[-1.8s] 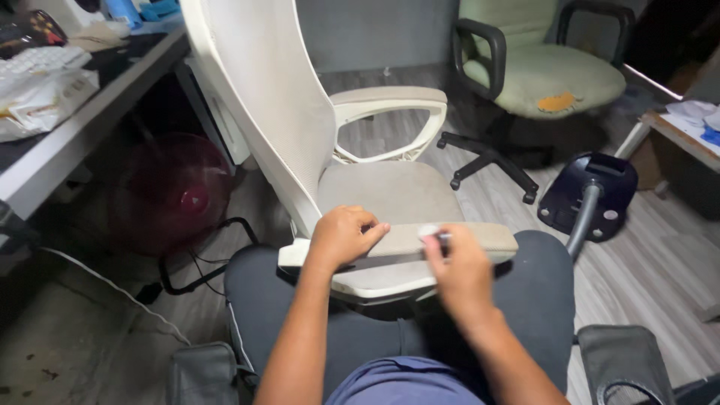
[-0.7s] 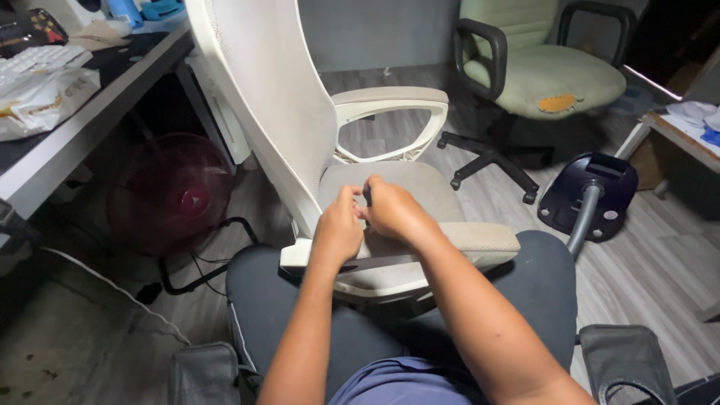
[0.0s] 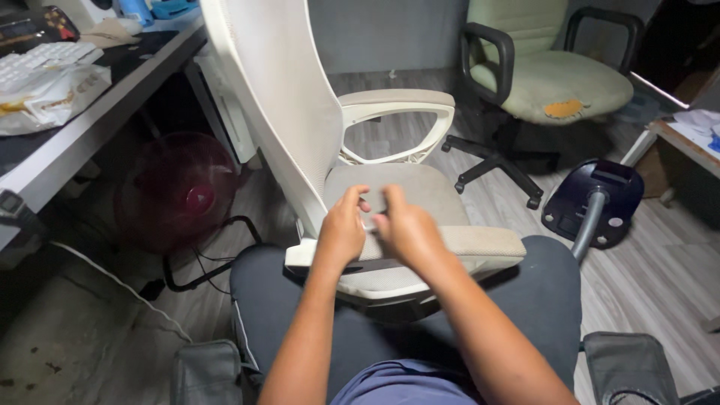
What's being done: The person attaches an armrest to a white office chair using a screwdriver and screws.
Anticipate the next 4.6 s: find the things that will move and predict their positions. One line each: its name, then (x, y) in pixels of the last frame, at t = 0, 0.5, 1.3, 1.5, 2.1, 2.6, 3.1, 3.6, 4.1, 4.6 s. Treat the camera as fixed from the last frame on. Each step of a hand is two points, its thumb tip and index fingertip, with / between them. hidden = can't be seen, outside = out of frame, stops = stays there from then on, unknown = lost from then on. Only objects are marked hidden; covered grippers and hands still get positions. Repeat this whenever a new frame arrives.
small black-handled brush with white bristles: (378, 216) (385, 215) (396, 213) (495, 212) (540, 245) (541, 239) (510, 215) (470, 241) (439, 253) (433, 253)
left hand: (357, 212)/(367, 190) (385, 225)/(382, 200) (382, 227)/(379, 229) (385, 226)/(379, 230) (432, 227)/(416, 231) (429, 229)/(415, 232) (431, 229)/(417, 234) (432, 229)/(417, 234) (430, 227)/(418, 231) (428, 225)/(417, 229)
right hand: (376, 219)/(385, 192) (421, 226)/(423, 212) (390, 216)/(395, 194) (487, 208)/(508, 187) (526, 235)/(551, 223) (526, 230)/(552, 218) (492, 213)/(513, 196) (464, 242)/(480, 235) (425, 255)/(439, 254) (425, 251)/(436, 249)

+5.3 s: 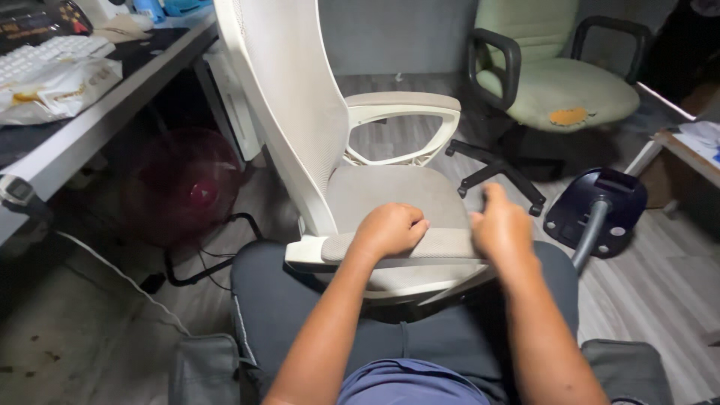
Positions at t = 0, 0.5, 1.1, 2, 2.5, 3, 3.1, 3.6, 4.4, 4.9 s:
small black-handled brush with white bristles: (483, 202) (484, 206) (508, 207) (456, 249) (470, 256) (484, 255) (531, 256) (530, 253) (501, 255) (521, 266)
left hand: (425, 223)/(417, 228) (417, 211)/(419, 208) (416, 214)/(420, 212) (429, 228)/(424, 228) (436, 238)/(430, 229) (435, 238)/(428, 230) (435, 237)/(428, 230) (434, 236)/(427, 229) (433, 229)/(426, 228) (432, 231)/(425, 230)
right hand: (472, 214)/(485, 188) (474, 216)/(488, 189) (501, 218)/(504, 196) (454, 253)/(463, 243) (468, 258)/(476, 255) (475, 251)/(480, 249) (512, 250)/(518, 245) (510, 249)/(517, 243) (493, 251)/(500, 249) (500, 257)/(513, 259)

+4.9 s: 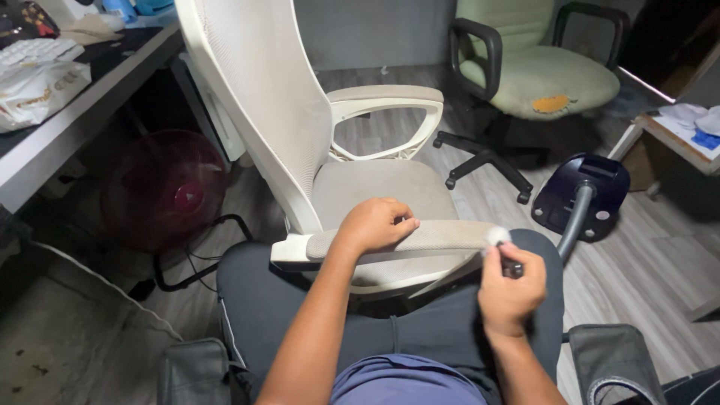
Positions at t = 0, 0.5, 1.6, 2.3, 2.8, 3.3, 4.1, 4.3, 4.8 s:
small black-handled brush with white bristles: (505, 253) (511, 244) (504, 206) (526, 211) (527, 226) (515, 221) (429, 198) (407, 204) (417, 200)
left hand: (416, 222)/(410, 221) (417, 224)/(411, 223) (419, 229)/(411, 225) (419, 225)/(411, 222) (418, 226)/(410, 222) (416, 224)/(409, 220) (396, 213)/(401, 213) (389, 205)/(391, 200) (379, 203)/(379, 186)
right hand: (484, 245)/(497, 246) (497, 240)/(515, 235) (494, 212)/(508, 202) (505, 218)/(516, 213) (508, 226)/(513, 224) (502, 222)/(513, 214) (432, 212)/(439, 206) (402, 217)/(410, 212) (413, 213)/(421, 213)

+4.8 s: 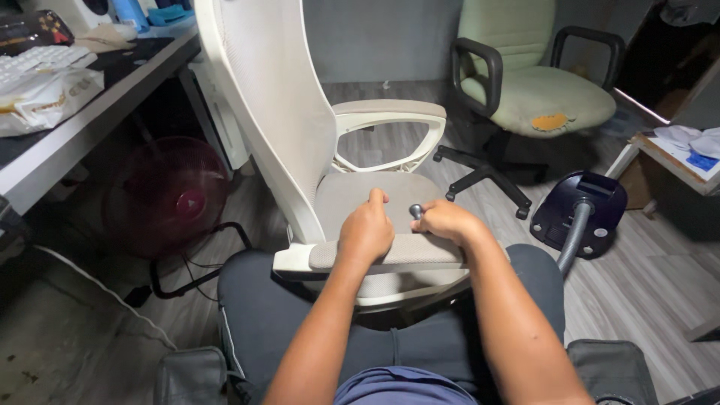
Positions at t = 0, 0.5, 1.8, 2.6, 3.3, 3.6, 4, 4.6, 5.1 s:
small black-handled brush with white bristles: (417, 214) (418, 206) (422, 274) (413, 297) (441, 287) (456, 282) (448, 270) (411, 262) (397, 217)
left hand: (382, 215)/(382, 198) (385, 215)/(384, 198) (397, 225)/(402, 226) (408, 226)/(403, 227) (408, 227)/(403, 229) (406, 227)/(402, 229) (407, 228)/(401, 230) (402, 215)/(396, 221) (389, 214)/(391, 208)
right hand: (414, 226)/(421, 227) (416, 218)/(424, 215) (410, 278)/(424, 269) (407, 296)/(403, 276) (436, 280)/(435, 268) (446, 272)/(449, 254) (439, 271)/(450, 260) (406, 265)/(414, 253) (396, 237)/(401, 215)

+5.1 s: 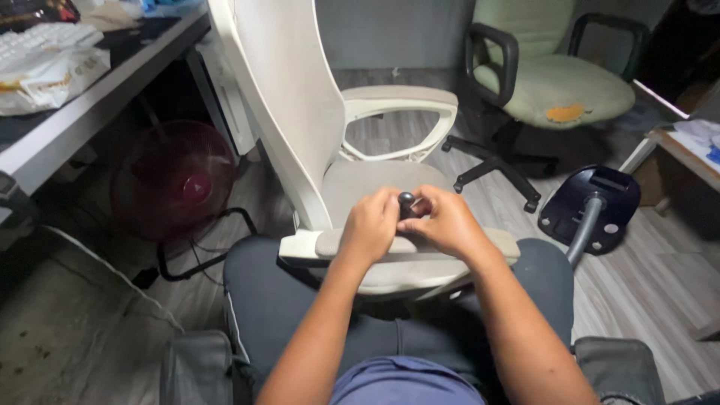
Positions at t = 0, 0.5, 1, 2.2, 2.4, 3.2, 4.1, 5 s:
small black-handled brush with white bristles: (406, 207) (375, 215) (428, 195) (438, 197) (439, 197) (445, 231) (381, 258) (441, 248)
left hand: (398, 204)/(401, 197) (391, 226)/(373, 219) (441, 204)/(425, 194) (372, 223)/(359, 218) (437, 213)/(424, 211) (447, 237)/(438, 232) (390, 262)/(391, 257) (440, 265)/(445, 259)
right hand: (405, 227)/(410, 205) (430, 216)/(419, 188) (449, 196)/(451, 172) (448, 193)/(452, 174) (450, 191)/(454, 172) (454, 190)/(459, 173) (451, 189)/(453, 176) (451, 189)/(454, 176)

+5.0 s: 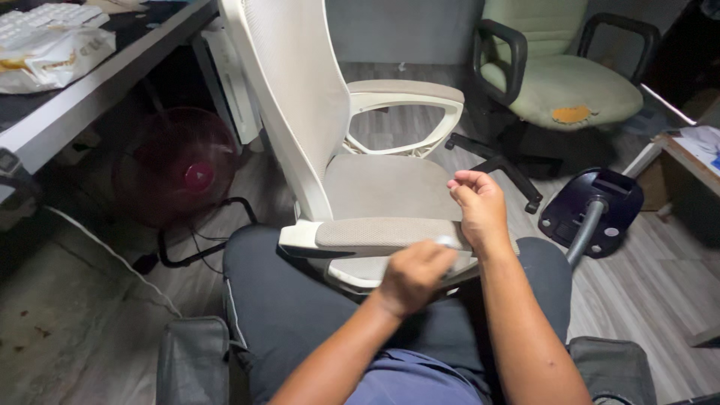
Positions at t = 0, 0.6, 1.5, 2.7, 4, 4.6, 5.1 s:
small black-handled brush with white bristles: (443, 244) (463, 248) (356, 225) hidden (285, 208) (282, 220) (300, 232)
left hand: (441, 261)/(447, 255) (469, 268)/(476, 259) (365, 228)/(359, 219) (373, 207)/(374, 202) (302, 211)/(288, 205) (294, 224)/(277, 216) (315, 229)/(301, 228)

